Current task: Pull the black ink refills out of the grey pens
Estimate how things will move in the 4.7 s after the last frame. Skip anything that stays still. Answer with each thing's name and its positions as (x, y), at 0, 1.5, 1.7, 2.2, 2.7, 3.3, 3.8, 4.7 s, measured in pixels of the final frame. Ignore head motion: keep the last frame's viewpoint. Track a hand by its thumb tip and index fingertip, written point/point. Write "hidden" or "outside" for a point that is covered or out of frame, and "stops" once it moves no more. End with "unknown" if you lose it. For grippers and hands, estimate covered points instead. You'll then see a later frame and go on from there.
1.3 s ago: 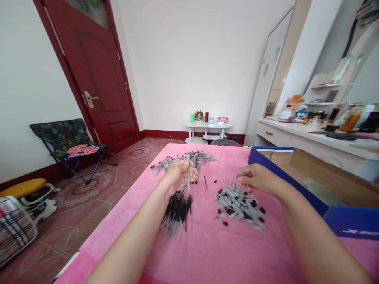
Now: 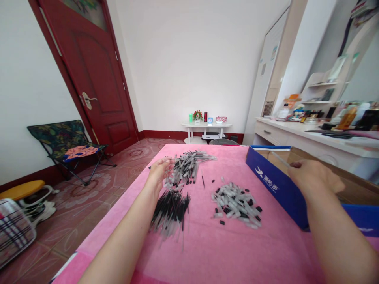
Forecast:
grey translucent pen: hidden hidden hidden hidden hidden (189, 176) (210, 169) (190, 156)
left hand: (170, 162)/(172, 159) (190, 184)/(187, 184) (215, 197)/(211, 189) (169, 177)/(166, 172) (167, 182)/(166, 180) (194, 181)/(190, 172) (199, 180)/(204, 176) (203, 167)/(206, 170)

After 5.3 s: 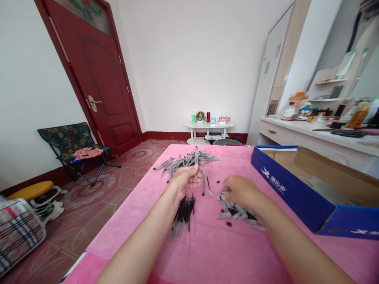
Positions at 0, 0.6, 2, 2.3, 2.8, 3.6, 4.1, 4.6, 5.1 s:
grey translucent pen: (197, 161) (212, 168) (201, 179) (201, 180) (201, 180) (201, 181) (189, 169) (196, 169) (163, 156)
left hand: (199, 166)/(201, 169) (202, 170)/(202, 168) (201, 170)/(201, 172) (201, 170)/(201, 172) (201, 170)/(201, 171) (202, 171)/(202, 173) (194, 165)/(192, 170) (203, 169)/(200, 175) (168, 153)/(167, 159)
right hand: (226, 196)/(227, 196) (226, 166)/(230, 174) (212, 174)/(214, 183) (212, 175)/(213, 182) (211, 178)/(214, 179) (212, 180)/(215, 180) (221, 180)/(221, 181) (210, 185)/(212, 191) (209, 210)/(220, 213)

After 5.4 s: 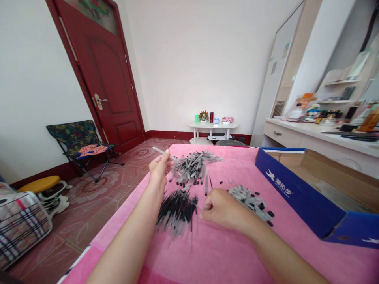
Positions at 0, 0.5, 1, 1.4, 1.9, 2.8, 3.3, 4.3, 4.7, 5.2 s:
grey translucent pen: (165, 155) (189, 161) (205, 167) (316, 160) hidden hidden hidden hidden hidden hidden
grey translucent pen: (206, 182) (206, 182) (206, 182) (206, 182) (206, 182) (201, 175) (198, 175) (180, 157) (184, 156) (207, 167)
thin ink refill: (194, 208) (182, 212) hidden hidden hidden hidden hidden hidden hidden hidden
left hand: (170, 151)/(169, 156) (192, 158)/(190, 163) (208, 165)/(210, 171) (209, 166)/(209, 169) (192, 160)/(193, 161) (185, 159)/(186, 160) (204, 174)/(210, 171) (191, 159)/(191, 161) (195, 160)/(196, 163) (215, 181)/(211, 180)
right hand: (210, 213)/(219, 214) (204, 182)/(204, 188) (217, 174)/(219, 182) (318, 162)/(325, 168) unknown

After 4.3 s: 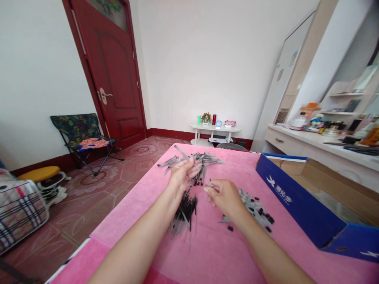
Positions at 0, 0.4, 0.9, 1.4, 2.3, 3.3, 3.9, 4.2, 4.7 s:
grey translucent pen: (185, 157) (191, 157) (214, 169) (209, 166) (200, 164) (201, 165) (202, 165) (201, 166) (194, 162)
left hand: (194, 160)/(194, 162) (199, 161)/(199, 164) (218, 183)/(214, 182) (215, 171)/(217, 168) (208, 165)/(206, 169) (209, 167)/(206, 171) (210, 168)/(206, 172) (206, 165)/(202, 170) (200, 162)/(196, 168)
right hand: (204, 186)/(208, 195) (212, 177)/(209, 181) (221, 169)/(219, 172) (223, 169)/(220, 169) (213, 175)/(216, 177) (214, 176)/(217, 179) (215, 177)/(217, 186) (218, 179)/(223, 180) (220, 179)/(220, 178)

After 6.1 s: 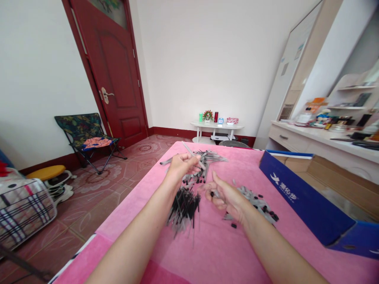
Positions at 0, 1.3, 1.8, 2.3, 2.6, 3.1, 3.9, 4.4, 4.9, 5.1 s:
grey translucent pen: hidden hidden hidden hidden hidden hidden (173, 162) (232, 167) (222, 176) (210, 171)
left hand: (202, 156)/(198, 163) (259, 271)/(245, 279) unknown

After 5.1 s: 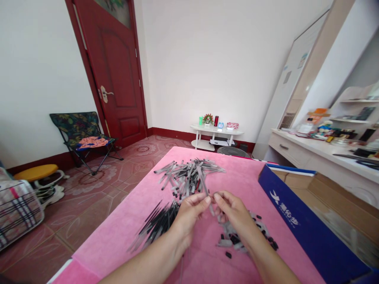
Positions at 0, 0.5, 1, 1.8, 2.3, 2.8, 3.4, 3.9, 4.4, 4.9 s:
grey translucent pen: (205, 191) (200, 188) (169, 163) (211, 197) (214, 192) (197, 192) (193, 189) stops
left hand: (211, 199)/(213, 199) (208, 195)/(214, 194) (179, 168)/(181, 169) (214, 206)/(218, 212) (206, 194)/(217, 202) (205, 194)/(210, 193) (202, 191)/(207, 194) stops
right hand: (215, 195)/(212, 200) (214, 198)/(210, 209) (213, 207)/(217, 219) (240, 200)/(240, 202) (234, 189)/(234, 192) (218, 194)/(215, 208) (214, 196)/(212, 211) (213, 199)/(211, 210) (210, 200)/(211, 213) (207, 204)/(211, 211)

